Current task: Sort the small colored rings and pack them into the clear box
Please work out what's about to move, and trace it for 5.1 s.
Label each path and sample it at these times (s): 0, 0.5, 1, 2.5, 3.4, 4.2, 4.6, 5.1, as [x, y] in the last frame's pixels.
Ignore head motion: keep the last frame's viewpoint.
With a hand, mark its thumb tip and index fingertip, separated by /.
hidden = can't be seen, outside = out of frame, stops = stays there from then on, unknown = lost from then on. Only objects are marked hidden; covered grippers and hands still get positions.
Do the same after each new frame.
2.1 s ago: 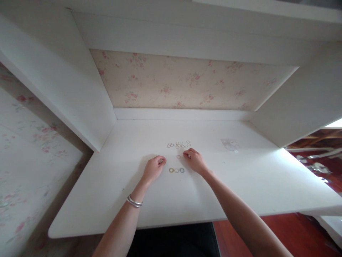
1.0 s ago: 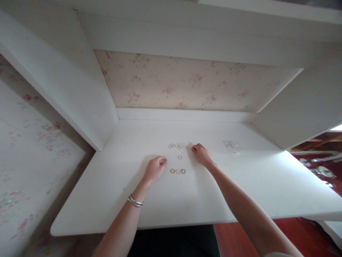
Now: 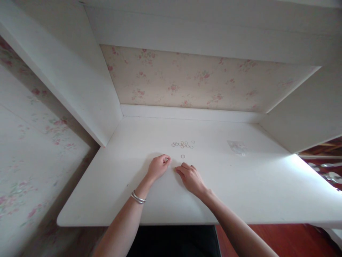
small green ring: [193, 142] [193, 142] [194, 141] [195, 169] stops
left hand: [171, 159]/[171, 161] [171, 159]/[171, 161] [171, 159]/[171, 160] [170, 160]/[171, 160] [191, 156]/[191, 157] [198, 165]/[197, 167] [198, 171]/[197, 173] [190, 160]/[191, 161]
right hand: [179, 171]/[175, 172] [194, 151]/[192, 152] [195, 141]/[194, 142] [198, 169]/[196, 173] [206, 167]/[202, 169] stops

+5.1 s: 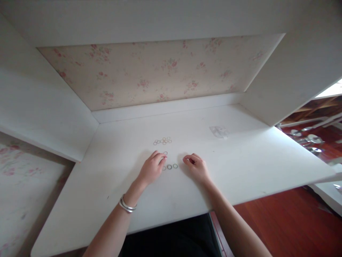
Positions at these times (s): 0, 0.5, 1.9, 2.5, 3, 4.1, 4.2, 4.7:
small green ring: [169, 138] [169, 138] [175, 166] stops
small pink ring: [170, 141] [170, 141] [170, 141] [170, 141] [170, 141] [174, 147] [174, 149] [163, 169]
left hand: [165, 159]/[168, 158] [145, 159]/[147, 158] stops
right hand: [186, 159]/[184, 161] [177, 149]/[173, 144] [177, 167]/[174, 167] [175, 170]/[173, 168] [176, 169]/[173, 169] [174, 147]/[174, 149] [174, 150]/[173, 151] [163, 170]/[162, 170]

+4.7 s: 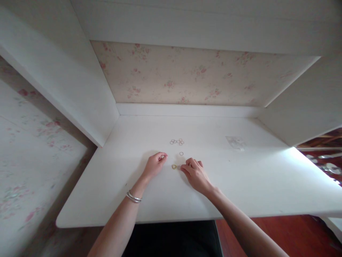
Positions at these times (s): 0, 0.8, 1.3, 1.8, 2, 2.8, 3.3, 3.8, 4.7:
small pink ring: [181, 143] [181, 143] [181, 143] [180, 144] [180, 149] [182, 167] [180, 167] [180, 167] hidden
small yellow ring: hidden hidden hidden hidden [185, 142] [185, 142] [185, 142] [183, 142] [180, 167]
left hand: [167, 157]/[167, 157] [168, 157]/[168, 157] [178, 146]/[179, 144] [182, 147]/[182, 148] [181, 150]/[181, 152] [184, 169]/[185, 169] [168, 155]/[167, 155] [165, 155]/[165, 156] [167, 159]/[167, 160]
right hand: [183, 169]/[181, 168] [200, 160]/[198, 160] [208, 160]/[205, 160] [209, 160]/[206, 160] [209, 160]/[206, 160] [208, 161]/[205, 161] [204, 160]/[201, 161] [187, 147]/[182, 143] [184, 171]/[181, 169]

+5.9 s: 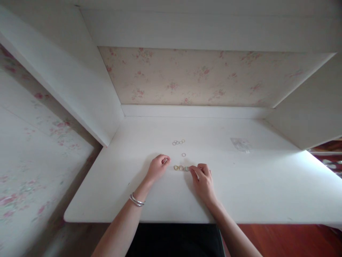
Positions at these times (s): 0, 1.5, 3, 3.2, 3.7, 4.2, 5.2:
small pink ring: [180, 143] [180, 143] [180, 143] [180, 143] [180, 143] [187, 149] [181, 167]
left hand: [170, 160]/[170, 161] [182, 157]/[183, 156] [172, 158]/[172, 158] stops
right hand: [192, 170]/[189, 168] [206, 167]/[202, 166] [203, 166]/[200, 166] [202, 158]/[199, 159] [186, 146]/[183, 144] [188, 148]/[186, 151] [184, 169]/[181, 169]

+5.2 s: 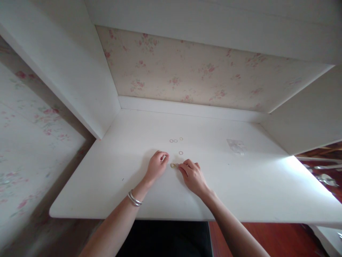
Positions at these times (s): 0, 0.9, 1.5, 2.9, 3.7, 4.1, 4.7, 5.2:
small blue-gray ring: [176, 141] [176, 141] [184, 149] [184, 167] [184, 167] hidden hidden hidden
small gray-purple ring: [181, 153] [181, 153] [181, 153] [181, 153] [186, 161] [184, 167] stops
left hand: [168, 156]/[169, 156] [168, 156]/[169, 157] [168, 156]/[169, 157] [169, 157]/[170, 158] [169, 157]/[171, 158] [169, 157]/[170, 158] [180, 147]/[180, 148] [184, 141]/[183, 142]
right hand: [181, 167]/[178, 168] [179, 145]/[176, 142] [186, 149]/[184, 151] [187, 155]/[184, 153] [189, 161]/[186, 162] [189, 170]/[185, 170] [207, 168]/[203, 167] [210, 166]/[205, 166]

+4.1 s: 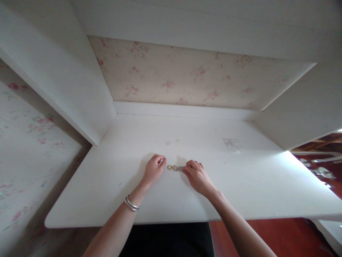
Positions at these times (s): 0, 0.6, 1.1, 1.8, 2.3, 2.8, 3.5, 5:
small yellow ring: [177, 140] [177, 140] [177, 141] [170, 166] stops
small blue-gray ring: [168, 143] [168, 143] [168, 143] [168, 143] [168, 143] [168, 143] [174, 148] [187, 168]
left hand: [166, 159]/[167, 160] [176, 149]/[176, 150] [180, 142]/[180, 144] [172, 165]/[173, 165] [172, 170]/[174, 170] [163, 159]/[164, 160] stops
right hand: [185, 171]/[182, 171] [203, 168]/[199, 168] [205, 166]/[201, 167] [203, 167]/[200, 168] [201, 168]/[198, 169] [184, 156]/[181, 155] [174, 149]/[173, 152] [190, 167]/[187, 168]

